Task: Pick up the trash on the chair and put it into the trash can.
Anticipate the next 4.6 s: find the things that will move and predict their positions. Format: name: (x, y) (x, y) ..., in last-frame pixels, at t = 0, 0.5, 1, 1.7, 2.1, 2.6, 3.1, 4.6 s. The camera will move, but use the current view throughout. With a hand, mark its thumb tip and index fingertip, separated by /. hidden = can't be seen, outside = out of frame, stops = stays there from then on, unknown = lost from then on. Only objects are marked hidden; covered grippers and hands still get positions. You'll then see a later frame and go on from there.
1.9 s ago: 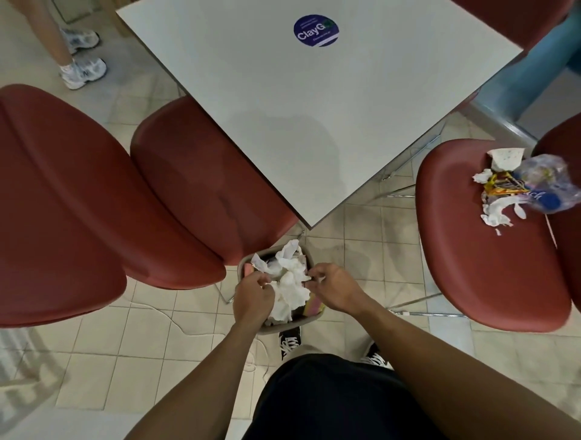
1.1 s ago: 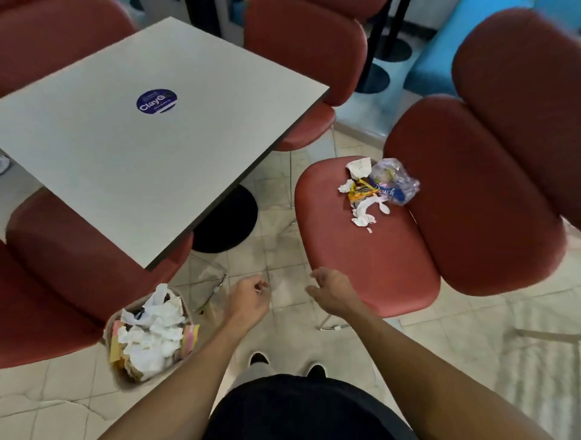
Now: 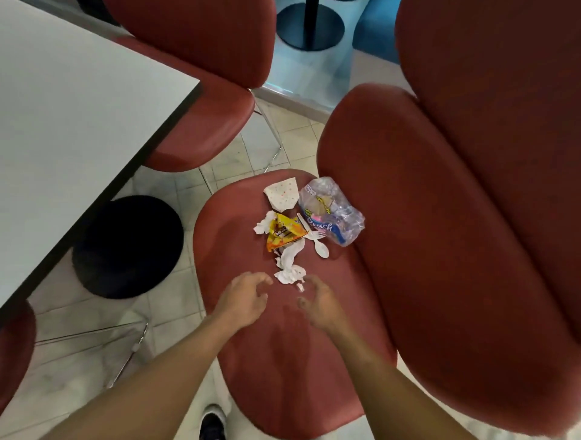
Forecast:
long crumpled white tissue: (290, 263) (289, 269) (268, 312) (232, 319) (168, 366) outside outside outside
yellow snack wrapper: (284, 232) (284, 232) (278, 247) (272, 258) (234, 313) (112, 434) outside outside
left hand: (264, 296)/(273, 283) (285, 286)/(286, 279) (274, 328)/(271, 328) (237, 336)/(233, 340) (176, 383)/(158, 342) outside outside outside
right hand: (295, 301)/(299, 278) (307, 301)/(307, 281) (295, 269)/(297, 255) (270, 279)/(267, 278) (229, 336)/(229, 347) outside outside outside

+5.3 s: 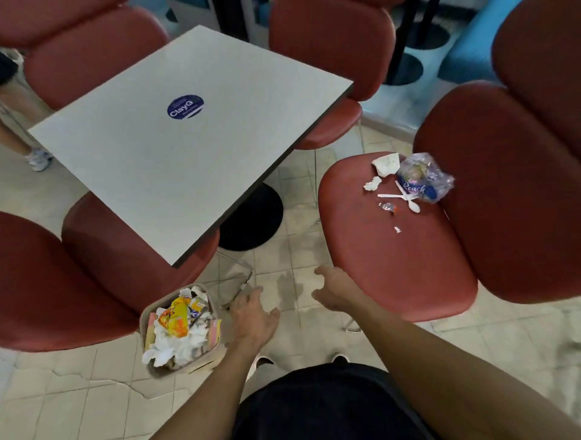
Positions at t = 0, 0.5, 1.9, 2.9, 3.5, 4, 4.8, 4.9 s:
small crumpled white tissue: (372, 184) (372, 184) (378, 179) (367, 183) (325, 239) (265, 279) (138, 327) (136, 327)
crushed dotted paper cup: (386, 164) (386, 164) (386, 164) (388, 174) (359, 232) (312, 270) (161, 326) (161, 327)
left hand: (276, 306)/(258, 286) (330, 253)/(320, 231) (370, 191)/(379, 182) (368, 188)/(365, 193) (327, 241)/(320, 250) (273, 281)/(268, 286) (154, 332)/(147, 327) (153, 333)/(144, 326)
right hand: (316, 291)/(316, 268) (371, 247)/(375, 241) (392, 170)/(386, 148) (382, 188)/(390, 173) (354, 238)/(357, 233) (308, 278)/(314, 269) (161, 338)/(192, 311) (162, 345)/(195, 312)

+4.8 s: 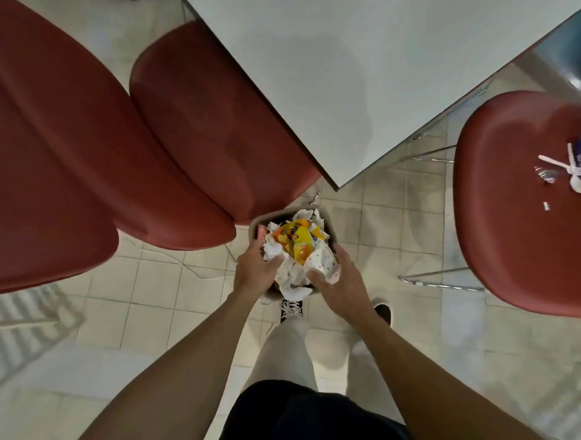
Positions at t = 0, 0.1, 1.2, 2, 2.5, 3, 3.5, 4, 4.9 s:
small crumpled white tissue: (272, 249) (270, 247) (317, 275) hidden hidden hidden hidden hidden hidden
crushed dotted paper cup: (322, 263) (316, 261) (306, 271) stops
torn orange and silver wrapper scrap: (546, 174) (546, 174) (546, 174) (546, 174) (546, 174) (546, 174) (549, 184) (542, 202) (548, 202)
white plastic fork and spoon: (571, 169) (571, 169) (571, 169) (571, 169) (571, 169) (571, 169) (575, 164) (577, 198) outside
left hand: (281, 255)/(266, 245) (280, 256)/(264, 243) (408, 274)/(406, 277) (546, 250)/(543, 238) outside (579, 206)/(579, 182) (549, 205)/(557, 190) (540, 199)/(542, 201) (547, 201)/(545, 201)
right hand: (306, 271)/(332, 245) (300, 276)/(330, 245) (478, 322)/(484, 298) outside outside outside outside/(572, 163) (578, 200)/(572, 198) (580, 206)/outside

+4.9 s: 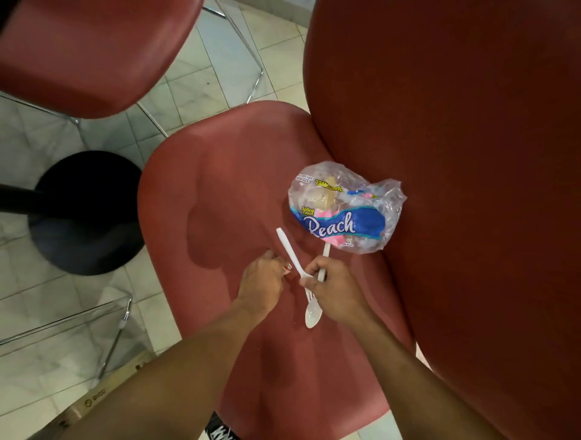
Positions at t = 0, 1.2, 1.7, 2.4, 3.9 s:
torn orange and silver wrapper scrap: (287, 268) (205, 399) outside outside outside
white plastic fork and spoon: (313, 281) (247, 394) outside outside outside
left hand: (281, 271)/(285, 265) (200, 383)/(197, 377) outside outside outside
right hand: (301, 280)/(306, 280) (245, 390)/(245, 402) outside outside outside

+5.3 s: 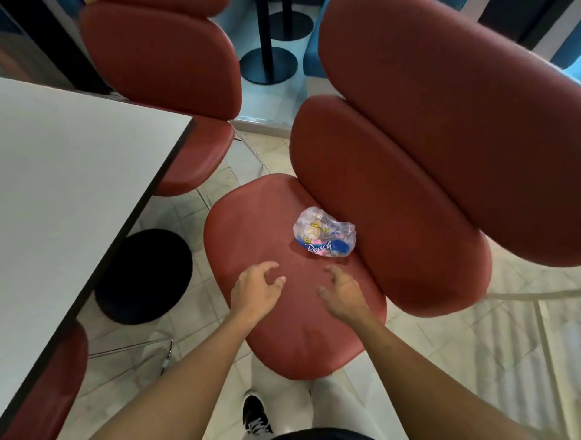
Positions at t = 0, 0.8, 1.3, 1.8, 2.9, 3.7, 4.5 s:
clear plastic bag with blue label: (324, 232) (321, 227) (319, 235) (306, 257) outside outside outside
left hand: (284, 278)/(278, 264) (312, 219)/(304, 208) (304, 231)/(303, 220) (280, 249)/(284, 240) outside outside outside
right hand: (319, 288)/(323, 268) (330, 233)/(335, 217) (337, 246)/(332, 230) (331, 259)/(320, 254) outside outside outside

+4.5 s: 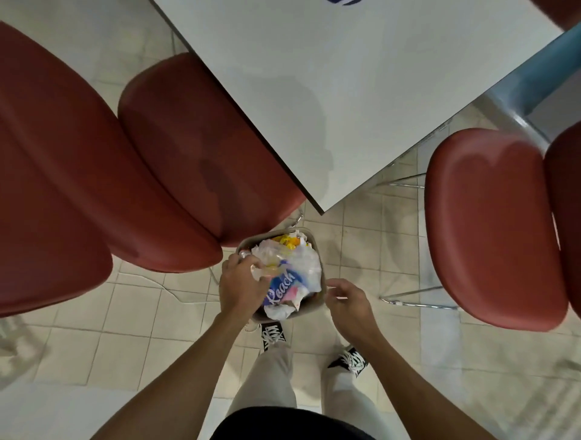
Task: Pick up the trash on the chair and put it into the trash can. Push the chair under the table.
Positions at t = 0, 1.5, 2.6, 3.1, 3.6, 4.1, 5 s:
clear plastic bag with blue label: (288, 272) (273, 261) stops
red padded chair: (522, 231) (522, 231) (522, 231) (522, 231) (528, 236) (523, 234) (504, 224)
left hand: (265, 279)/(261, 268) outside outside outside outside outside outside
right hand: (328, 295)/(322, 285) outside outside outside outside outside outside

